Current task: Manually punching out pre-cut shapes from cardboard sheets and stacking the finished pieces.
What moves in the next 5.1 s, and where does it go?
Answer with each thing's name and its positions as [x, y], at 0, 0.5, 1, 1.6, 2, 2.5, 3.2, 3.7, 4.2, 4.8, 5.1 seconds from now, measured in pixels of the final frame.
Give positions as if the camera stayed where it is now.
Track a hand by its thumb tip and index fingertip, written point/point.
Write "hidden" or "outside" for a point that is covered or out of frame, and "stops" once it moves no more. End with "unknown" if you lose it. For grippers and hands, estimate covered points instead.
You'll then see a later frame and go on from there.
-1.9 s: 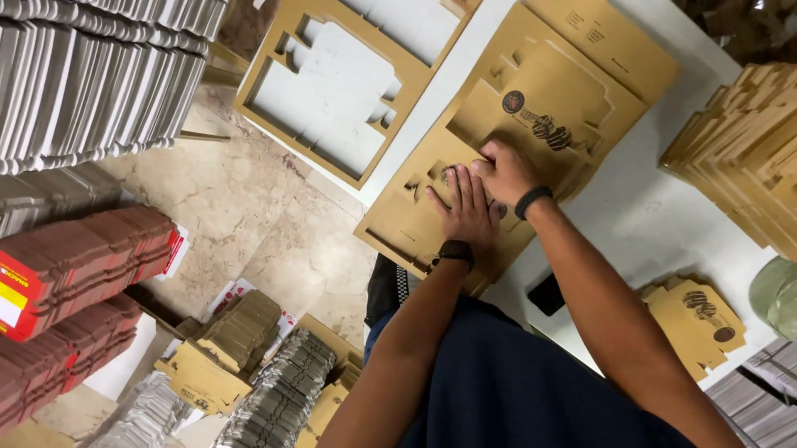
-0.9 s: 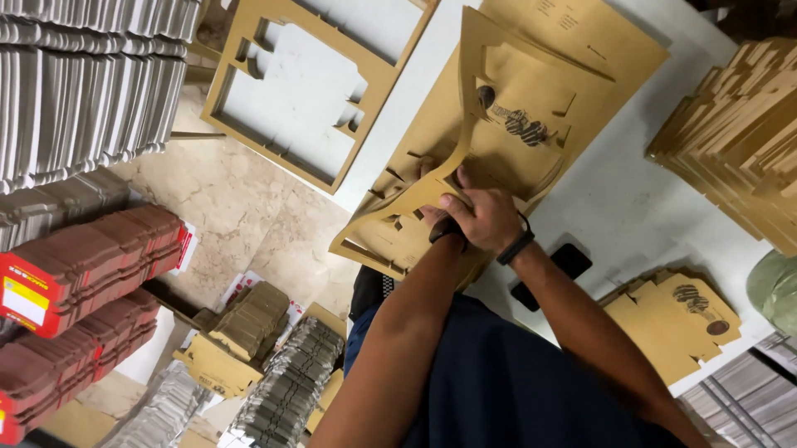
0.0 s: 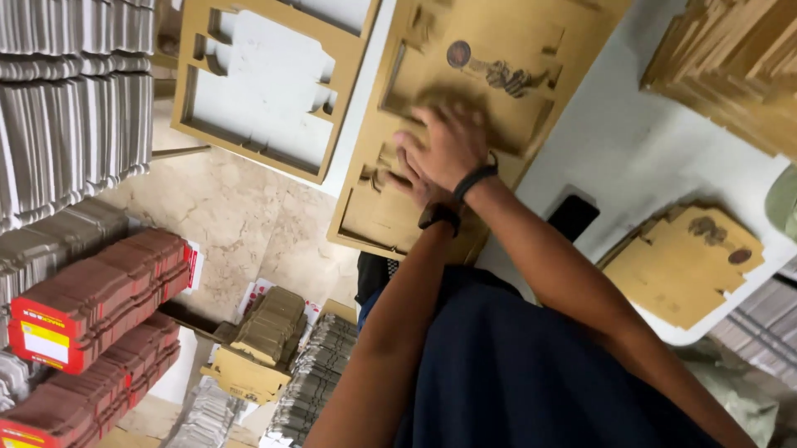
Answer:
left hand: [459, 151]/[426, 130] [455, 181]/[435, 145] [477, 204]/[441, 144] [497, 189]/[429, 145] [484, 201]/[429, 141] [487, 198]/[429, 146] [458, 222]/[457, 148] [477, 214]/[449, 145] [490, 202]/[436, 139] [506, 194]/[432, 138] [497, 205]/[437, 135]
right hand: [409, 134]/[421, 115] [486, 216]/[502, 204] [482, 207]/[494, 203] [482, 213]/[491, 210] [479, 214]/[488, 213] [470, 222]/[478, 226] [468, 230]/[475, 226] [488, 218]/[491, 216] [481, 211]/[488, 213] [472, 213]/[479, 213] [466, 223]/[480, 213]

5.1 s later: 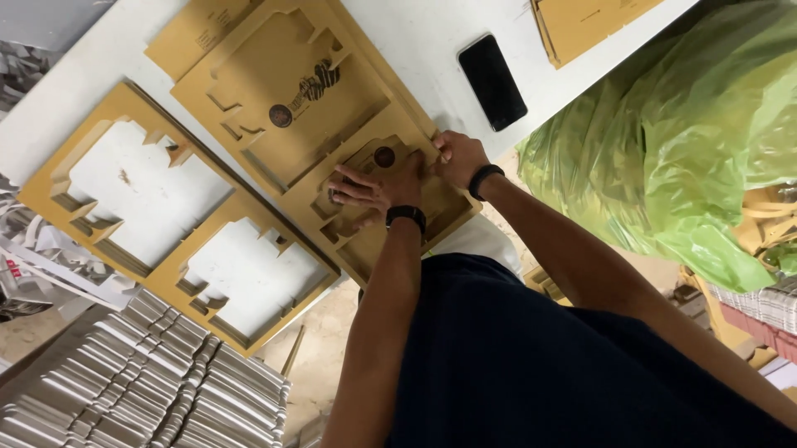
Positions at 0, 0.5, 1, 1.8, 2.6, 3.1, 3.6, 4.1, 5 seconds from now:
brown die-cut cardboard sheet frame: [340, 157] [346, 158] [341, 157] [349, 144] [349, 140] [345, 140] [344, 140] [341, 142] [344, 134]
left hand: [419, 140]/[332, 166] [409, 154]/[335, 176] [416, 144]/[337, 169] [384, 135]/[325, 156] [354, 161]/[316, 153] [405, 144]/[335, 154] [419, 151]/[335, 156] [396, 140]/[332, 161] [394, 140]/[334, 161]
right hand: [437, 167]/[436, 150] [442, 167]/[445, 160] [422, 173]/[448, 161] [428, 168]/[456, 163] [422, 178]/[454, 175] [422, 158]/[442, 168] [432, 150]/[439, 161] [408, 142]/[435, 129] [416, 122]/[424, 135]

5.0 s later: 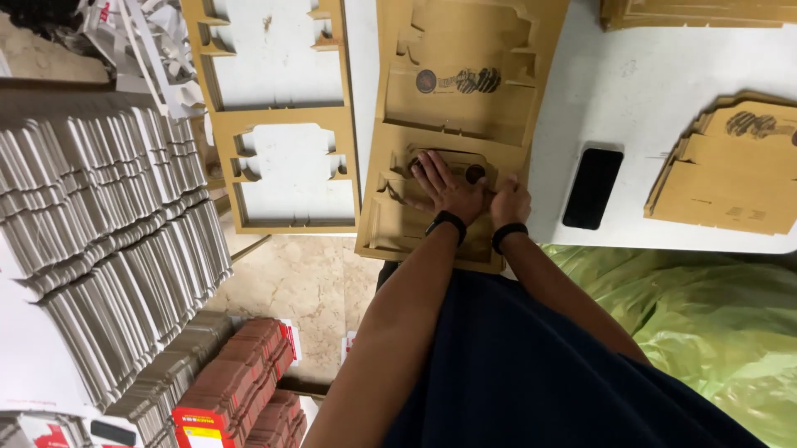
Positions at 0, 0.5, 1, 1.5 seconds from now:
left hand: [486, 177]/[430, 154] [483, 180]/[429, 157] [486, 183]/[431, 157] [408, 167]/[409, 134]
right hand: [514, 177]/[507, 188] [505, 175]/[501, 191] [522, 179]/[513, 192] [513, 193]/[512, 208]

